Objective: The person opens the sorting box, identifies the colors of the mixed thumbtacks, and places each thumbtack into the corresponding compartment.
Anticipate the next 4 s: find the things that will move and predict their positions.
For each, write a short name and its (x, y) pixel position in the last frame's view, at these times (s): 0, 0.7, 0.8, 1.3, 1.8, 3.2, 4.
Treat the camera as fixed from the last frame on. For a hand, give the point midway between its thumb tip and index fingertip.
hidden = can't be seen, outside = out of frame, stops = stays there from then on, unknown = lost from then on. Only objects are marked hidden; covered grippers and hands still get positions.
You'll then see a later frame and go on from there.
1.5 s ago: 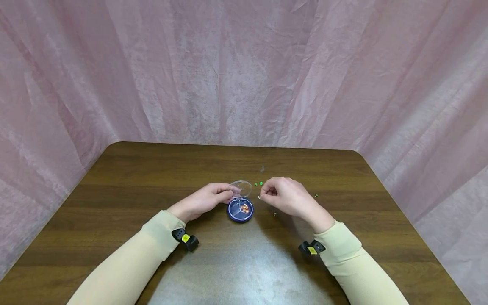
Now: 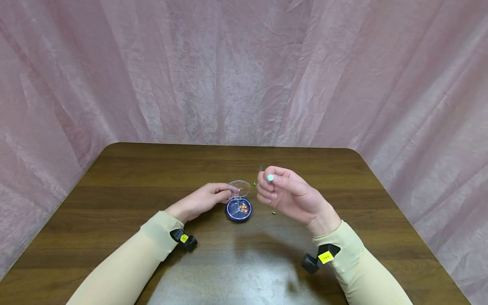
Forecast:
mint green thumbtack: (271, 178) hidden hidden hidden (241, 215) stops
right hand: (270, 184) (243, 208) (243, 210) (244, 213) (259, 193) (275, 208) (276, 208)

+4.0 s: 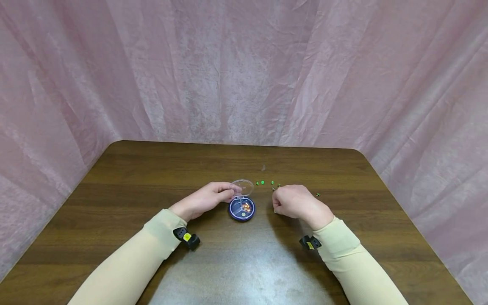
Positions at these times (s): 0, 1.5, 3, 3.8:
mint green thumbtack: hidden (280, 171) (245, 210) (247, 216)
right hand: (278, 208) (278, 177) (250, 212) (280, 191)

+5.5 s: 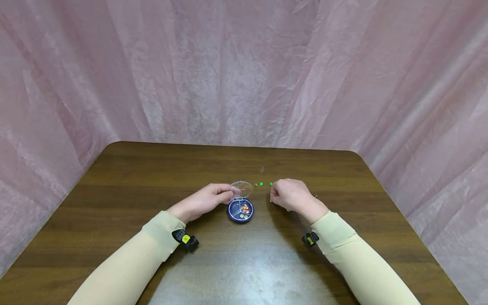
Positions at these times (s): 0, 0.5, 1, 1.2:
mint green thumbtack: (271, 201) (267, 194) (261, 180) (262, 178)
right hand: (275, 199) (267, 193) (261, 183) (262, 181)

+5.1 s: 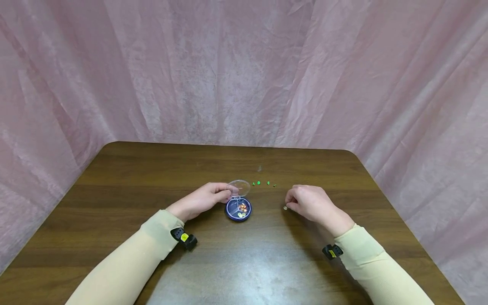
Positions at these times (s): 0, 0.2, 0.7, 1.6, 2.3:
mint green thumbtack: (285, 208) (285, 208) (285, 208) (277, 201) (255, 191)
right hand: (286, 205) (285, 207) (287, 207) (279, 200) (254, 193)

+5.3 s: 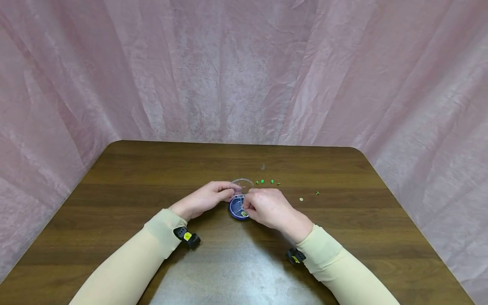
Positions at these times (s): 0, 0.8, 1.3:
right hand: (248, 209) (247, 207) (264, 199)

